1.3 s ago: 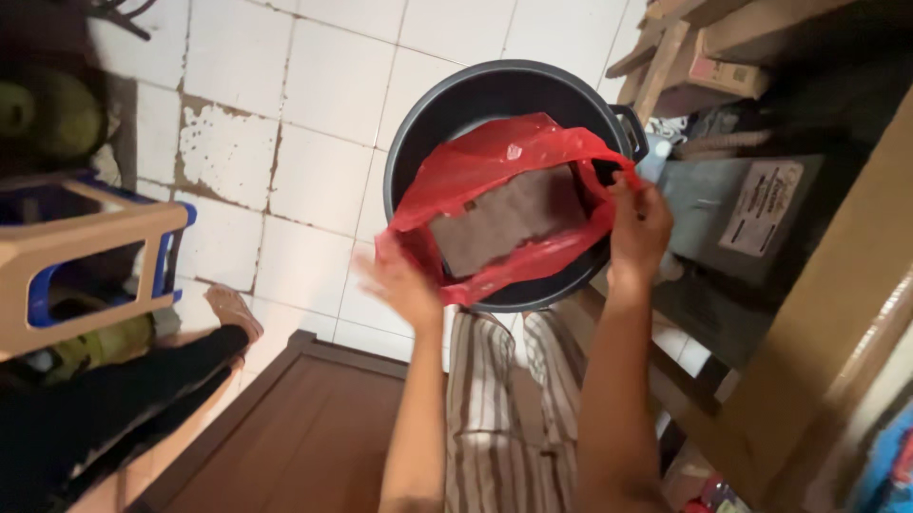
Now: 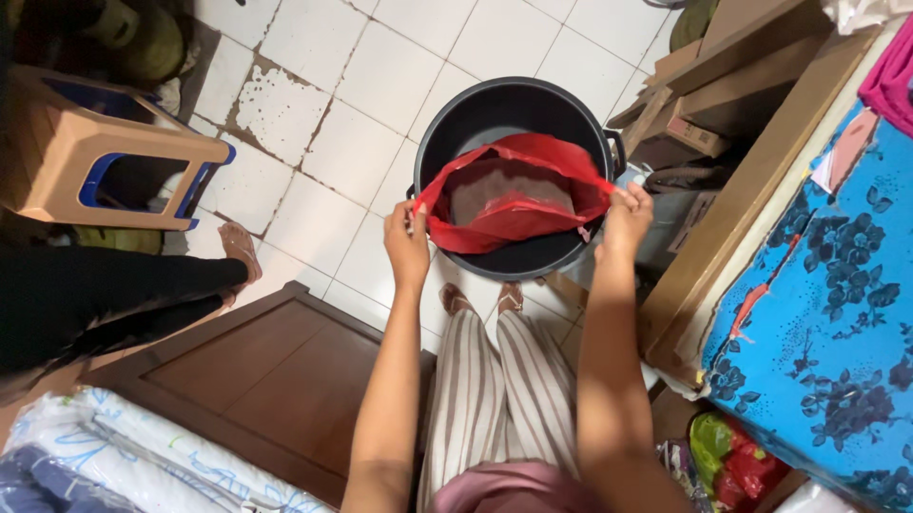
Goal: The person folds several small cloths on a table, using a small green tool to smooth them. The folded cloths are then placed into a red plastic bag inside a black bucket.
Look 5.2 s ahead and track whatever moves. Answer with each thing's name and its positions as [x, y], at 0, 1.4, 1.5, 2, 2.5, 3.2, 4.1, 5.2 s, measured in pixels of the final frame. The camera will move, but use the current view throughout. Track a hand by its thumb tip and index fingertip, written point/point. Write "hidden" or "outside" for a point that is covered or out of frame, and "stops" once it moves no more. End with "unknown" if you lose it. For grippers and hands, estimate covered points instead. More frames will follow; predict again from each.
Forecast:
red plastic bag with handles: [514, 194] [636, 225] stops
left hand: [421, 206]/[417, 203] outside outside outside outside outside outside outside
right hand: [615, 188]/[633, 179] outside outside outside outside outside outside outside

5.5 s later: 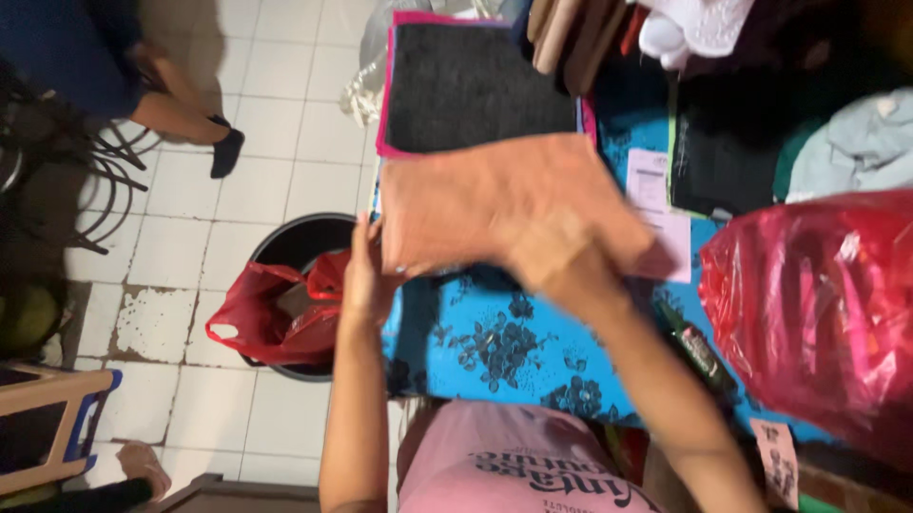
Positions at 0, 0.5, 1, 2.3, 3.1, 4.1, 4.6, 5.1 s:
stack of orange towels: [511, 202] [497, 260] [604, 220] stops
folded black towels: [482, 86] [482, 86] [482, 86] [479, 85] [562, 168] [500, 237] stops
small green spray bottle: [696, 351] [696, 351] [696, 351] [696, 351] [696, 351] [682, 373] [582, 283] [559, 250]
left hand: [361, 221]/[395, 214] [430, 262]/[400, 224] [468, 236]/[444, 197] [476, 208]/[451, 170] [419, 229]/[378, 157] [430, 267]/[416, 237] [402, 288]/[371, 259] [385, 301]/[348, 266]
right hand: [518, 258]/[515, 249] [558, 287]/[577, 253] [499, 269]/[510, 227] [560, 78]/[555, 68] [697, 186]/[700, 155] [699, 356]/[682, 336] [578, 254]/[573, 277] [539, 227]/[552, 245]

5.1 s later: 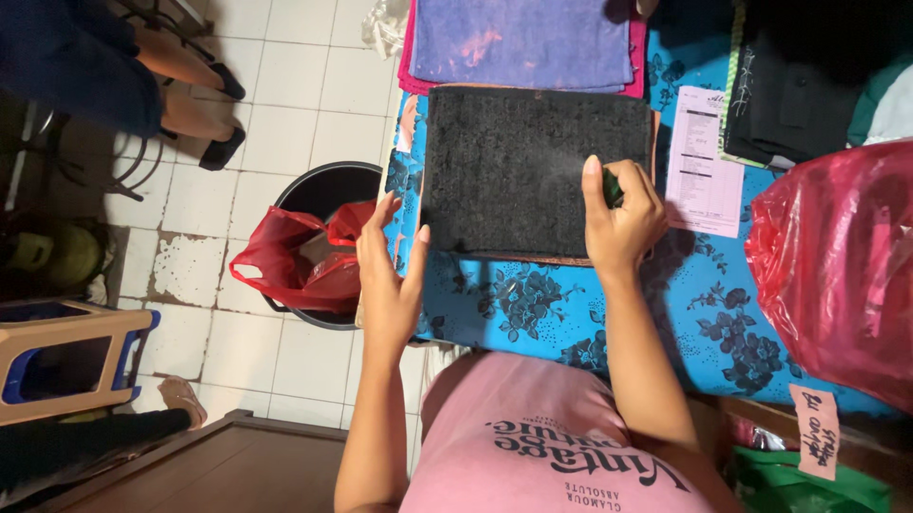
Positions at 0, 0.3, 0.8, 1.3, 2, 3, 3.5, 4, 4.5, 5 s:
small green spray bottle: [612, 188] [573, 167] [518, 201] [543, 177] [697, 229] [724, 249] [710, 225] [654, 206] [600, 188] [640, 169]
left hand: [425, 233]/[387, 196] [450, 229]/[419, 189] [449, 234]/[423, 187] [462, 251]/[436, 198] [560, 253]/[555, 188] [616, 199]/[625, 161] [566, 185]/[582, 188] [452, 174]/[455, 144] [447, 178]/[442, 145] [440, 175]/[456, 155]
right hand: [593, 161]/[603, 183] [548, 142]/[566, 164] [498, 179]/[526, 197] [533, 148]/[558, 172] [669, 205]/[677, 227] [728, 215]/[700, 230] [718, 195]/[685, 212] [565, 143]/[572, 163] [566, 168]/[586, 191] [599, 146]/[621, 175]

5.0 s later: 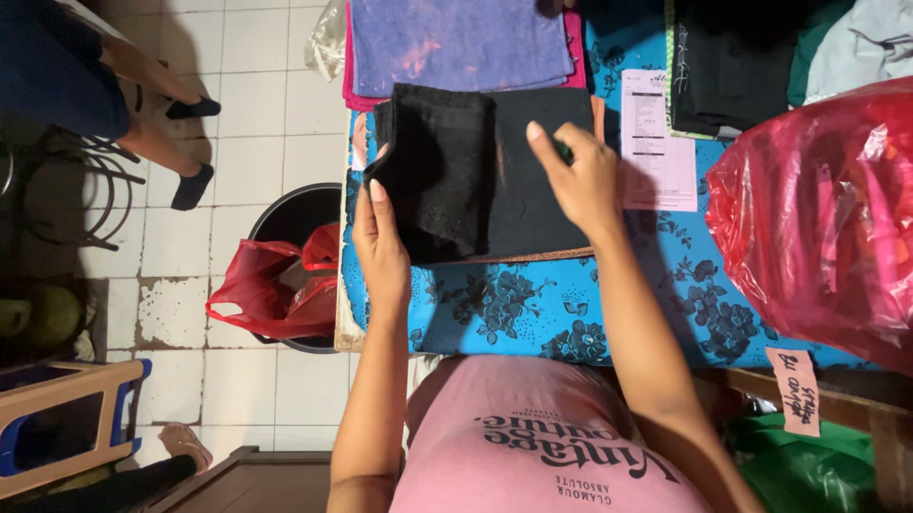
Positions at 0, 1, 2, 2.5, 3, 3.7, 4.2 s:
folded black towels: [485, 171] [491, 169] [493, 179] [502, 180] stops
small green spray bottle: [564, 151] [645, 214] [596, 255] [544, 252] [500, 243] [695, 225] [741, 233]
left hand: [375, 186]/[392, 164] [510, 186]/[524, 156] [404, 274]/[395, 235] [414, 220]/[409, 200] [429, 167]/[425, 147] [452, 254]/[440, 194] [478, 274]/[462, 205]
right hand: [533, 133]/[561, 159] [637, 187]/[643, 204] [568, 232]/[565, 250] [487, 259]/[509, 255] [453, 247]/[481, 245] [652, 208]/[680, 205] [526, 266]/[533, 219]

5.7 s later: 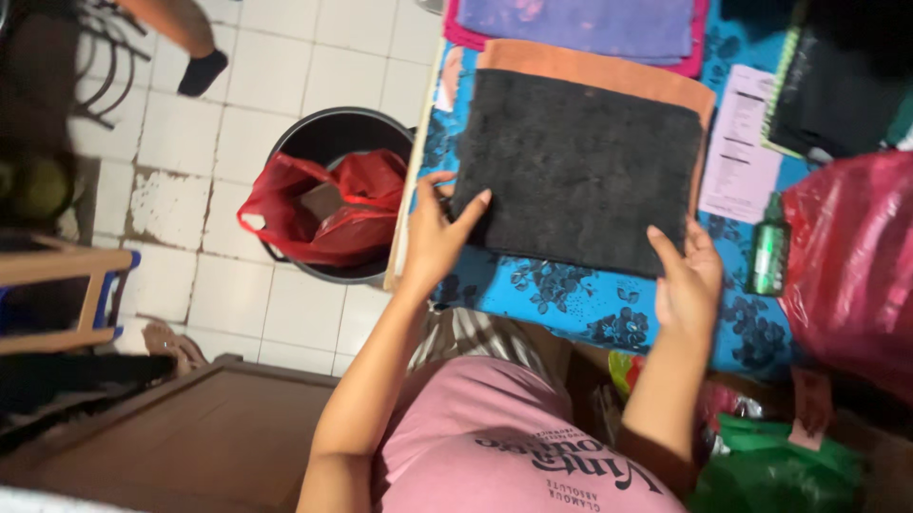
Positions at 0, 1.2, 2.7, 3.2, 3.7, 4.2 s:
red plastic bag with handles: [325, 208] [325, 208] [255, 184] [253, 177] [241, 177] [264, 191]
folded black towels: [579, 171] [321, 233] [297, 183] [291, 187] [285, 196] [297, 201]
left hand: [483, 202]/[450, 179] [255, 284]/[218, 241] [167, 207]/[175, 200] [167, 212]/[175, 207] [166, 213]/[175, 209] [174, 215]/[179, 208]
right hand: [654, 233]/[678, 207] [332, 257]/[335, 226] [286, 183]/[293, 164] [277, 192]/[283, 176] [291, 183]/[297, 169] [284, 234]/[286, 208]

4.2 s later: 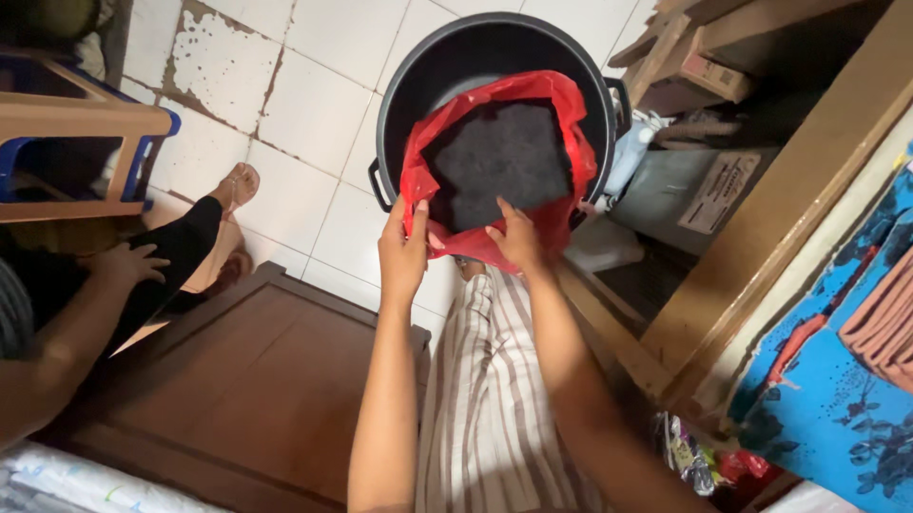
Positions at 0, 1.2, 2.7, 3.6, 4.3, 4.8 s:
red plastic bag with handles: [496, 168] [493, 158] [816, 371] stops
left hand: [422, 202]/[420, 183] [411, 219]/[407, 196] outside outside outside outside
right hand: [485, 227]/[499, 192] [462, 213]/[464, 178] outside outside outside outside

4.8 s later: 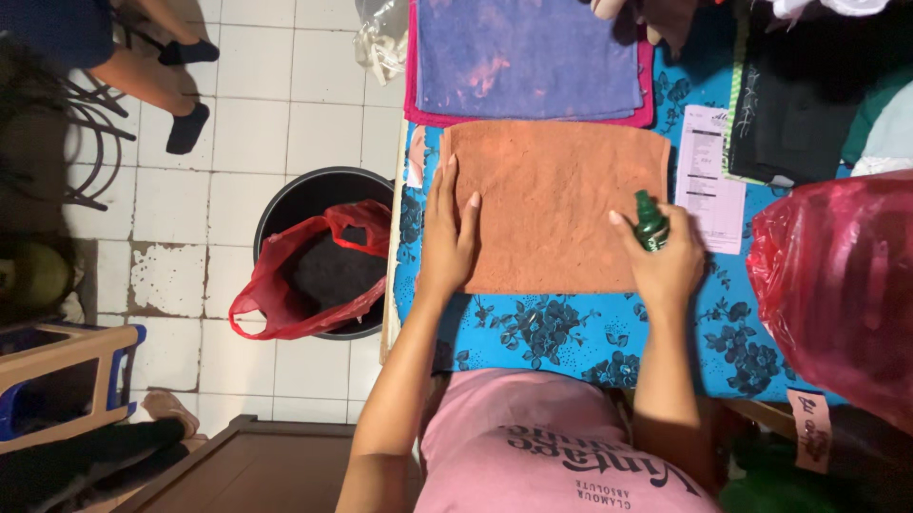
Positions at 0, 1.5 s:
right hand: [613, 220]/[654, 214] [607, 217]/[669, 187]

